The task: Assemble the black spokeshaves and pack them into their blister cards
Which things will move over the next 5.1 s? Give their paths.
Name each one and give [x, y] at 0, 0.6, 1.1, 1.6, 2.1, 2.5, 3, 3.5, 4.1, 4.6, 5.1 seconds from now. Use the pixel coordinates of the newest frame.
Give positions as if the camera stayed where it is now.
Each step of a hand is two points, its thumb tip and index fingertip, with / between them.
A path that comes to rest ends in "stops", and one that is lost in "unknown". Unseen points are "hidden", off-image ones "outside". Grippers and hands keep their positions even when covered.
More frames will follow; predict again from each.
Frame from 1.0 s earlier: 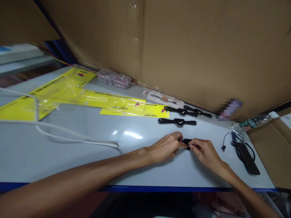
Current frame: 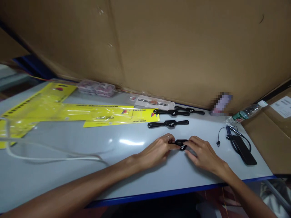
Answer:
left hand: [166, 149]/[182, 149] [167, 148]/[182, 149] [168, 148]/[182, 149] [168, 149]/[182, 149] [168, 149]/[182, 150] [166, 148]/[181, 149] [167, 143]/[180, 145] [166, 143]/[180, 145] [162, 145]/[179, 145] stops
right hand: [188, 151]/[184, 148] [188, 153]/[185, 147] [186, 151]/[189, 155] [189, 149]/[193, 157] [187, 149]/[187, 154] [191, 142]/[188, 146] [186, 146]/[187, 143] [186, 144]/[188, 145] [182, 145]/[182, 145] [183, 144]/[184, 149] [183, 147]/[189, 146]

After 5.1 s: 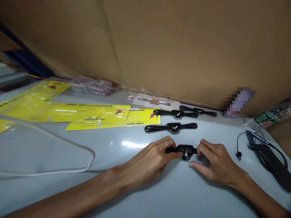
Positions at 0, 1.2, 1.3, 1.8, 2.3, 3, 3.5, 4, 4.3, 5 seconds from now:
black spokeshave: [185, 151] [187, 152] [187, 152] [186, 153] [186, 152] [187, 154] [185, 154] [186, 154] [185, 155] [183, 157]
left hand: [162, 157]/[184, 157] [161, 160]/[183, 158] [162, 159]/[184, 158] [166, 158]/[184, 159] [165, 158]/[184, 158] [166, 159]/[183, 162] [167, 159]/[182, 156] [170, 153]/[177, 153] [172, 156]/[176, 153] [180, 162]/[166, 159]
right hand: [191, 161]/[199, 159] [194, 162]/[185, 153] [192, 161]/[185, 156] [191, 158]/[192, 162] [194, 159]/[184, 152] [191, 162]/[191, 160] [188, 161]/[192, 163] [194, 156]/[198, 155] [195, 155]/[196, 157] [191, 161]/[193, 157]

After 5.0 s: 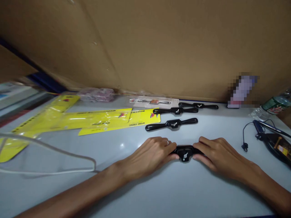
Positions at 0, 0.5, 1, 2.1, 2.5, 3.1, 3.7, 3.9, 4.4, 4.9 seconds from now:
left hand: [180, 156]/[168, 155] [180, 156]/[169, 157] [182, 165]/[170, 157] [179, 162]/[170, 159] [180, 161]/[172, 161] [180, 161]/[169, 160] [179, 164]/[169, 160] [179, 163]/[169, 159] [182, 165]/[171, 159] [182, 166]/[171, 160]
right hand: [193, 155]/[195, 152] [192, 156]/[198, 155] [192, 155]/[199, 155] [185, 158]/[193, 163] [190, 156]/[190, 163] [193, 161]/[195, 145] [191, 160]/[197, 152] [192, 159]/[194, 149] [190, 162]/[189, 161] [187, 165]/[192, 165]

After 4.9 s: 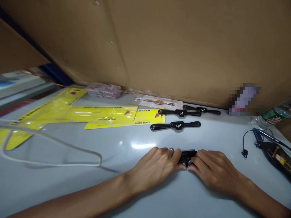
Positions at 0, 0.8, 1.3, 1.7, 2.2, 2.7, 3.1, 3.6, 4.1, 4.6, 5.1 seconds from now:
black spokeshave: [187, 157] [189, 156] [189, 155] [189, 155] [189, 155] [189, 155] [190, 154] [189, 152] stops
left hand: [184, 167]/[173, 161] [182, 159]/[172, 157] [181, 159]/[172, 158] [180, 156]/[172, 158] [180, 156]/[172, 160] [181, 157]/[172, 160] [182, 155]/[172, 158] [181, 155]/[182, 143] [181, 155]/[184, 146] [181, 155]/[184, 146] [180, 155]/[183, 148]
right hand: [191, 167]/[194, 168] [201, 158]/[203, 162] [201, 158]/[198, 159] [197, 159]/[201, 156] [201, 157]/[197, 160] [200, 159]/[195, 161] [194, 161]/[200, 158] [190, 157]/[194, 163] [188, 157]/[194, 166] [191, 157]/[194, 167] [191, 157]/[193, 168]

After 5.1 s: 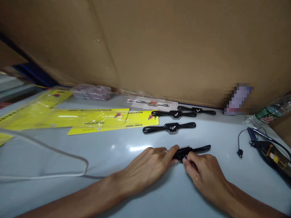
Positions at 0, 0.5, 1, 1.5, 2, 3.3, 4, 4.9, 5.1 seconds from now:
left hand: [175, 159]/[178, 150] [174, 157]/[180, 145] [173, 159]/[175, 150] [173, 153]/[166, 156] [175, 163]/[169, 158] [176, 165]/[170, 159] [176, 162]/[170, 160] [177, 154]/[170, 158] [177, 155]/[171, 159]
right hand: [186, 159]/[188, 171] [186, 159]/[188, 170] [196, 154]/[195, 145] [194, 153]/[192, 152] [191, 162]/[191, 153] [189, 162]/[193, 160] [189, 161]/[194, 159] [190, 158]/[194, 158] [189, 158]/[195, 158]

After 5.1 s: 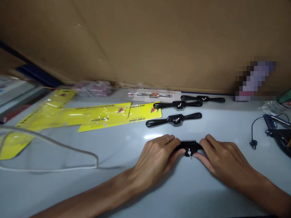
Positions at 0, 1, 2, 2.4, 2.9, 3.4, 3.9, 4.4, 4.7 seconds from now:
right hand: [195, 151]/[201, 150] [192, 158]/[193, 158] [196, 152]/[195, 146] [195, 152]/[195, 145] [191, 158]/[191, 153] [190, 157]/[194, 162] [189, 156]/[195, 165] [221, 129]/[221, 136] [198, 147]/[199, 144]

